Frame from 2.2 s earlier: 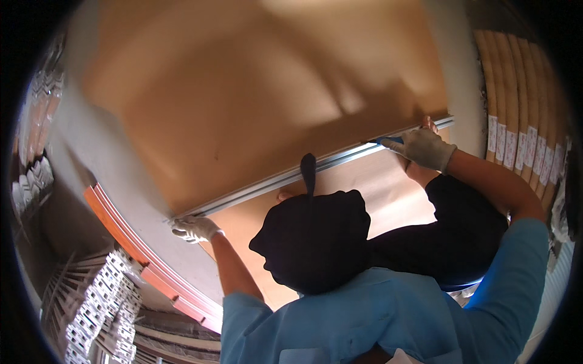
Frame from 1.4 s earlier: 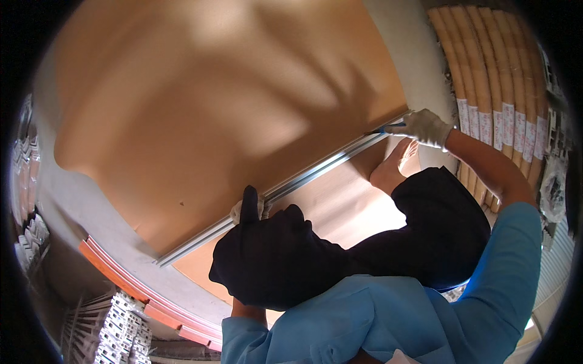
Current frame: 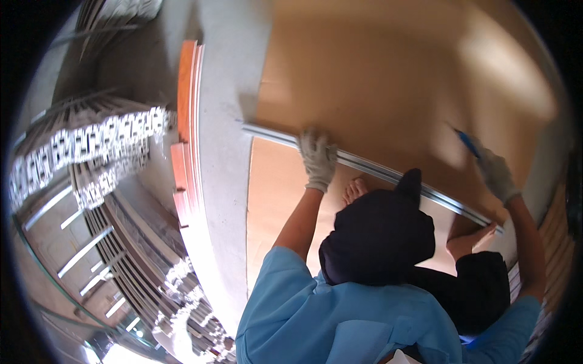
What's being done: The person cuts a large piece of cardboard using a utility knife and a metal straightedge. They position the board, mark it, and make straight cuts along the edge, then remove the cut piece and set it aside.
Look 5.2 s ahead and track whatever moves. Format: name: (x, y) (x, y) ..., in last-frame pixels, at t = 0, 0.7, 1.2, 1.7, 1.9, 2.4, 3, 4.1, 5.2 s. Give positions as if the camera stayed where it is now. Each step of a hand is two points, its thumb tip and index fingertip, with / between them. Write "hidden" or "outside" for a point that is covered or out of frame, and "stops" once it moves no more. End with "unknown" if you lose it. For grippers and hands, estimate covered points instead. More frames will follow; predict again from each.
blue utility knife: (466, 141) (229, 129) (322, 130) (500, 189) (515, 200) (553, 205) (551, 206) (547, 205) (553, 221)
long metal straightedge: (383, 172) (227, 133) (319, 137) (439, 172) (441, 176) (461, 183) (510, 135) (430, 80) (430, 80)
large brown cardboard sheet: (401, 82) (401, 82) (401, 82) (401, 82) (401, 82) (401, 82) (401, 82) (497, 109) (536, 125)
left hand: (333, 145)/(325, 134) (250, 132)/(237, 131) (267, 121)/(265, 120) (343, 117)/(328, 114) (352, 120)/(339, 117) (408, 154)/(404, 131) (481, 120)/(486, 105) (465, 172)/(461, 165) (511, 214)/(513, 210)
right hand: (481, 163)/(475, 138) (246, 136)/(236, 126) (347, 142)/(333, 131) (507, 198)/(499, 188) (523, 210)/(517, 201) (550, 214)/(555, 207) (545, 203)/(542, 205) (542, 206)/(541, 203) (551, 218)/(549, 217)

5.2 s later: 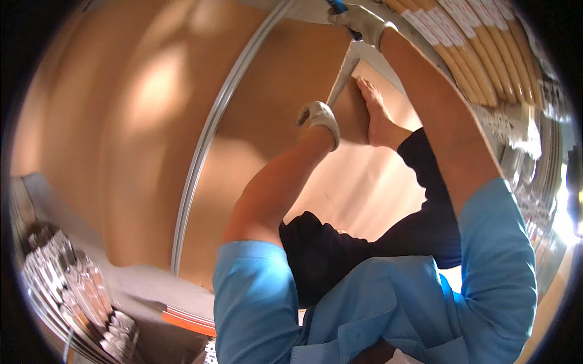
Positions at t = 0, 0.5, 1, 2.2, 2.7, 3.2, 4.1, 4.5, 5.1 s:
blue utility knife: (341, 11) (337, 118) (334, 158) (259, 315) (229, 358) (234, 355) (245, 337) (242, 310) (298, 179)
large brown cardboard sheet: (169, 127) (171, 125) (170, 139) (174, 277) (186, 315) (204, 327) (214, 329) (193, 298) (174, 253)
left hand: (316, 136)/(311, 128) (320, 116)/(316, 113) (316, 125)/(316, 118) (187, 321)/(183, 325) (218, 344)/(215, 339) (224, 344)/(221, 341) (219, 345)/(215, 340) (218, 329)/(214, 319) (209, 294)/(214, 273)
right hand: (334, 22)/(335, 21) (336, 122)/(331, 123) (336, 155)/(330, 144) (262, 325)/(258, 305) (233, 358)/(225, 356) (238, 352)/(231, 356) (252, 337)/(243, 337) (253, 311)/(241, 309) (316, 181)/(301, 172)

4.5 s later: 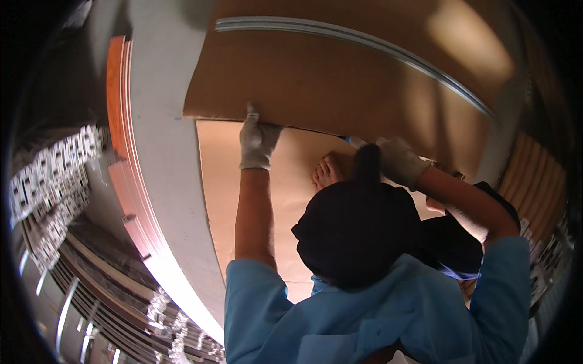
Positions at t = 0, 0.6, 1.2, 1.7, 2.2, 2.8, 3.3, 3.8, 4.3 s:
blue utility knife: (350, 140) (498, 167) (494, 147) (495, 137) (508, 195) (476, 183) (449, 175) (455, 158) (494, 186)
long metal straightedge: (378, 45) (378, 45) (378, 45) (482, 121) (473, 157) (454, 167) (443, 168) (454, 166) (499, 176)
large brown cardboard sheet: (364, 55) (430, 50) (456, 78) (451, 88) (446, 61) (444, 50) (439, 62) (440, 45) (463, 33)
left hand: (249, 105)/(260, 92) (411, 91)/(414, 95) (422, 146)/(419, 150) (436, 137)/(431, 133) (470, 93)/(459, 94) (489, 70)/(478, 58) (480, 87)/(470, 76) (450, 76)/(434, 59) (417, 104)/(408, 101)
right hand: (381, 160)/(358, 138) (506, 179)/(503, 168) (496, 153)/(498, 148) (494, 139)/(498, 134) (510, 191)/(515, 184) (477, 183)/(479, 175) (450, 176)/(451, 166) (447, 166)/(449, 153) (490, 187)/(487, 188)

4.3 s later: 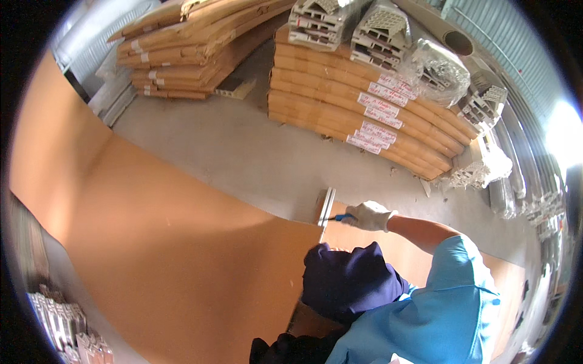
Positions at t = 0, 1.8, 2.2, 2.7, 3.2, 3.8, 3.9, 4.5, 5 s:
blue utility knife: (342, 217) (400, 39) (400, 39) (400, 39) (400, 39) hidden hidden hidden hidden
large brown cardboard sheet: (164, 246) (76, 184) (76, 184) (76, 184) hidden hidden hidden hidden hidden
left hand: (232, 355)/(236, 347) (144, 39)/(246, 87) unknown
right hand: (343, 223)/(350, 217) (365, 124)/(352, 177) (557, 132)/(537, 139) unknown

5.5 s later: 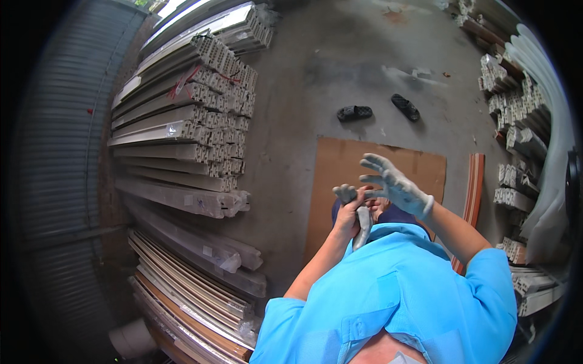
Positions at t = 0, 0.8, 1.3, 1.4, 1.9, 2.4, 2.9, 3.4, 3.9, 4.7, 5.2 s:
left hand: (360, 190)/(371, 188) (285, 122)/(295, 118) (268, 107)/(274, 111) (281, 99)/(287, 103) (375, 57)/(377, 61) (404, 40)/(404, 43) (392, 3)/(394, 7) outside outside outside outside
right hand: (389, 171)/(368, 157) (288, 104)/(282, 104) (285, 105)/(277, 98) (301, 87)/(294, 86) (391, 46)/(380, 48) (429, 34)/(419, 34) outside outside outside outside outside

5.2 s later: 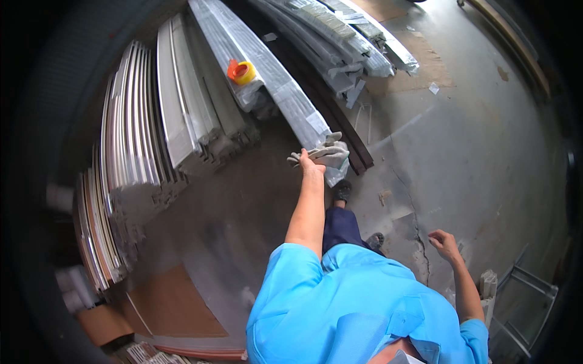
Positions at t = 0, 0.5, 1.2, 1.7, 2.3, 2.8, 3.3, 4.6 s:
left hand: (298, 148)/(308, 146) (324, 161)/(326, 165) (492, 69)/(493, 67) unknown
right hand: (432, 240)/(431, 235) (440, 236)/(443, 237) (476, 163)/(477, 164) unknown

